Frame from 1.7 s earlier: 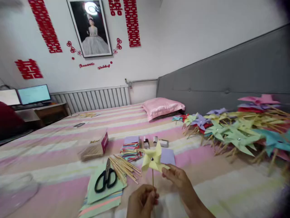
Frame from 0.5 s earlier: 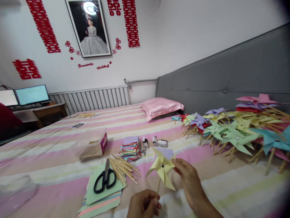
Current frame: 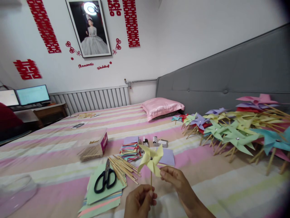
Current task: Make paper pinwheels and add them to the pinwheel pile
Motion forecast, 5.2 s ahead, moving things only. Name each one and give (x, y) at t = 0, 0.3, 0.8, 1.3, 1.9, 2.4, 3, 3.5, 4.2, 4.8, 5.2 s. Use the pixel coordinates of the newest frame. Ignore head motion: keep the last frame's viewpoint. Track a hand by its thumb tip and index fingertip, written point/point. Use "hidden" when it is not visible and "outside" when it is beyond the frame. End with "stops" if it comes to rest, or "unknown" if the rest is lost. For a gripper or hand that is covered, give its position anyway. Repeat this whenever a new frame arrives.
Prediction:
yellow paper pinwheel on a wooden stick: (151, 160) (151, 160) (155, 162) (161, 165) (161, 165) (164, 169) (165, 169) (164, 169) (154, 161) stops
left hand: (155, 189)/(155, 192) (154, 189)/(155, 191) (156, 191)/(157, 194) (159, 195)/(159, 200) (158, 196)/(159, 201) (151, 196)/(155, 200) (149, 195)/(154, 199) (148, 195)/(153, 201) (149, 189)/(151, 190) stops
right hand: (161, 171)/(161, 177) (162, 171)/(164, 178) (169, 162)/(169, 169) (174, 159)/(173, 162) (177, 157)/(174, 154) (165, 168)/(163, 167) (165, 168)/(162, 167) (164, 168)/(161, 166) (162, 170)/(159, 168) (157, 176)/(160, 184) (162, 169)/(163, 175)

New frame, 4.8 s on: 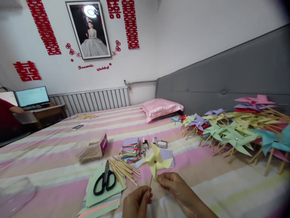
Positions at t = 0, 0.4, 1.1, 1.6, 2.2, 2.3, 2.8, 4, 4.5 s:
yellow paper pinwheel on a wooden stick: (155, 162) (153, 162) (152, 161) (155, 162) (152, 161) (152, 161) (149, 159) (156, 159) (150, 155)
left hand: (150, 191)/(153, 192) (149, 190)/(152, 192) (150, 190)/(151, 191) (152, 191)/(153, 192) (150, 189)/(152, 190) (150, 189)/(152, 190) (150, 188)/(151, 189) (159, 193)/(160, 197) (158, 193)/(157, 197)
right hand: (157, 177)/(159, 185) (162, 170)/(163, 176) (167, 162)/(162, 169) (155, 180)/(156, 186) (163, 169)/(165, 175) (164, 168)/(166, 174) (173, 158)/(168, 164) (155, 180)/(153, 185) (152, 183)/(152, 186)

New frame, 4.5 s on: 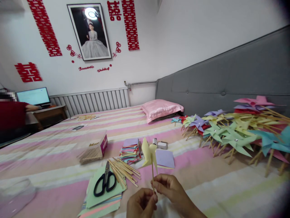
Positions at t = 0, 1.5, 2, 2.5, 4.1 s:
yellow paper pinwheel on a wooden stick: (150, 156) (157, 155) (157, 155) (157, 153) (155, 153)

